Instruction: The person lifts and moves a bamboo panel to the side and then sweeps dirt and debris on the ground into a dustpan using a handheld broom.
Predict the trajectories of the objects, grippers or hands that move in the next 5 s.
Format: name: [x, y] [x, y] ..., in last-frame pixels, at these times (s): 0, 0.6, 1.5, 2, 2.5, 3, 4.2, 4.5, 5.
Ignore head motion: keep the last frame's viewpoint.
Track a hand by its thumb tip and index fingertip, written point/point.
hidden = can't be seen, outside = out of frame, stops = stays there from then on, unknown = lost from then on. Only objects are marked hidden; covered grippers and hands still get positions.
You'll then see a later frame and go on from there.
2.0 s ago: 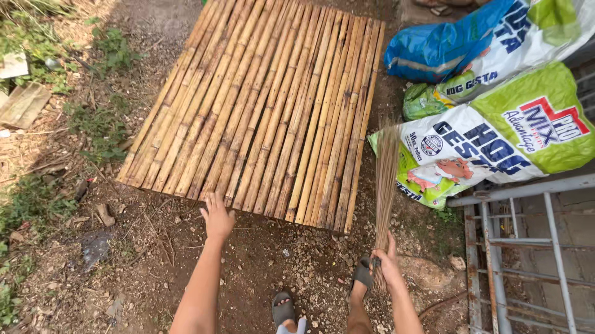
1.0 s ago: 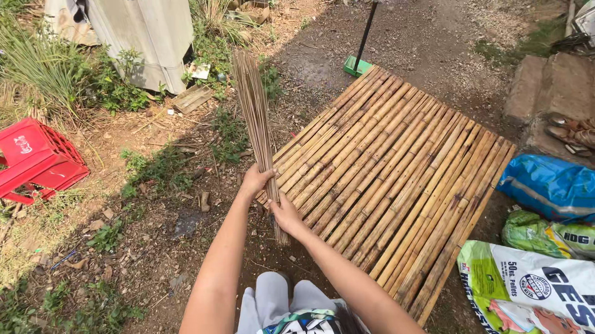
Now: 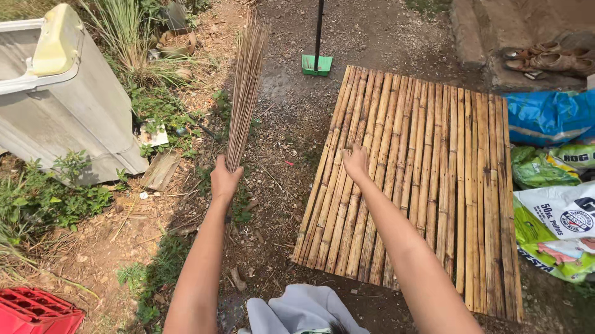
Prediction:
stick broom: [242, 111] [314, 61] [362, 73] [357, 79] [365, 80] [359, 85] [371, 101] [367, 97] [395, 89]
bamboo slat table: [418, 176] [418, 176] [418, 176] [418, 176] [418, 176] [418, 176] [417, 173] [420, 170] [424, 154]
left hand: [241, 168]/[226, 157] [285, 112]/[280, 99] [321, 100]/[320, 95] [340, 108]/[340, 105] [345, 115]/[347, 108] [345, 119]/[338, 105] [345, 127]/[351, 119] [342, 125]/[344, 117] [365, 109]/[365, 107]
right hand: [343, 149]/[350, 145] [369, 153]/[377, 154] [357, 157]/[364, 161] [355, 181]/[360, 186] [340, 204]/[349, 212] [304, 230]/[290, 247] [315, 228]/[320, 223] [319, 227]/[323, 222] [335, 228]/[334, 220]

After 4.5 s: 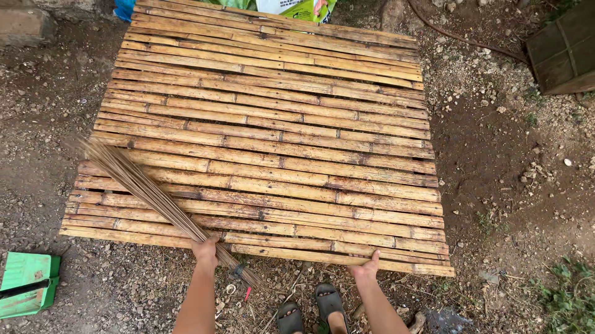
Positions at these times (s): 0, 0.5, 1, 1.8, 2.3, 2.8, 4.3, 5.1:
stick broom: [163, 206] [154, 169] [136, 84] outside outside outside outside [278, 47]
bamboo slat table: [270, 125] [260, 120] [261, 89] [283, 27] outside outside outside outside
left hand: [218, 237]/[200, 235] [195, 211]/[190, 210] [171, 124]/[167, 124] outside outside outside outside [288, 103]/[284, 90]
right hand: [380, 247]/[365, 240] [391, 231]/[371, 230] [410, 157]/[394, 158] outside outside outside [343, 103]/[347, 88] [297, 125]/[299, 115]

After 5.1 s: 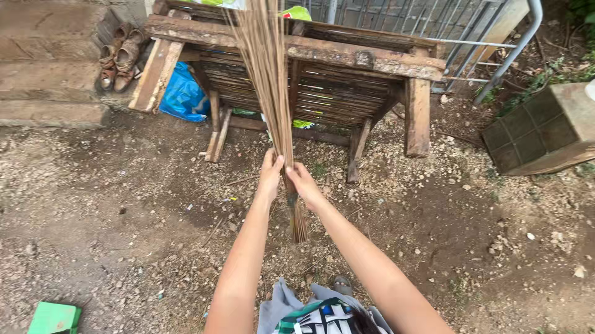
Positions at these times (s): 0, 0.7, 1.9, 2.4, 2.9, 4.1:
stick broom: [278, 121] [281, 140] [295, 109] [291, 96] [316, 151] [317, 119]
left hand: [281, 156]/[280, 148] [270, 170]/[269, 162] [318, 161]/[310, 146] [342, 148]/[334, 142] [323, 195]/[314, 190] [323, 149]/[319, 142]
right hand: [286, 171]/[289, 165] [299, 161]/[291, 159] [357, 196]/[338, 196] [350, 180]/[336, 173] [420, 123]/[421, 112] [419, 120]/[421, 114]

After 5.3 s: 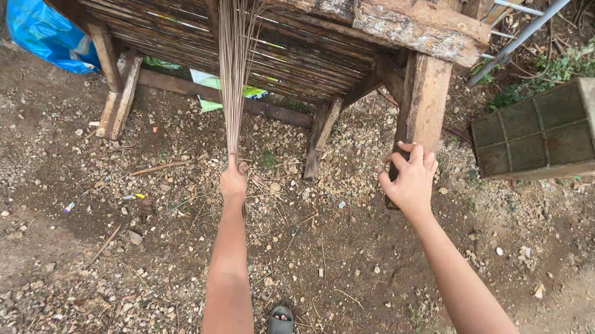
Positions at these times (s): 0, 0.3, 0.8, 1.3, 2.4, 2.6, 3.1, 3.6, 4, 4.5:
stick broom: [233, 111] [234, 104] [240, 132] [257, 147] [247, 124] [258, 141] [245, 110] [244, 92] [236, 164] [239, 167]
left hand: [241, 163]/[231, 148] [234, 166]/[226, 150] [239, 198]/[230, 184] [260, 199]/[254, 188] [256, 161]/[250, 152] [263, 181]/[257, 171] [254, 151]/[247, 141] [252, 147]/[245, 136] [231, 193]/[228, 182] [241, 189]/[237, 182]
right hand: [383, 171]/[389, 163] [388, 172]/[393, 162] [392, 180]/[397, 169] [397, 164]/[405, 154] [414, 147]/[429, 151] [438, 144]/[439, 150] [440, 134]/[440, 136] [441, 131]/[441, 133] [459, 124]/[456, 120] [450, 139]/[446, 138]

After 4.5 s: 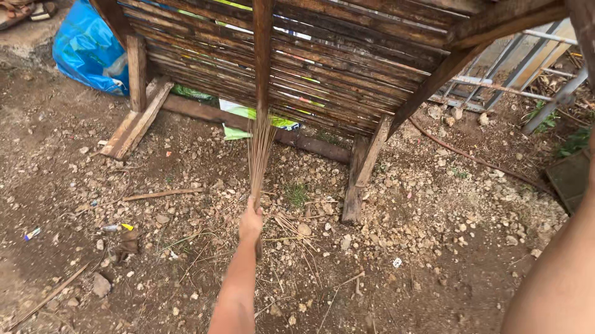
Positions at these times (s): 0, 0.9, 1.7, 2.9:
stick broom: [258, 181] [137, 291] outside [360, 275]
left hand: [257, 209]/[253, 201] [167, 315]/[159, 310] outside/[167, 332] [422, 307]/[409, 305]
right hand: [594, 101]/[579, 106] [321, 258]/[317, 257] [195, 308]/[193, 306] [569, 161]/[539, 124]

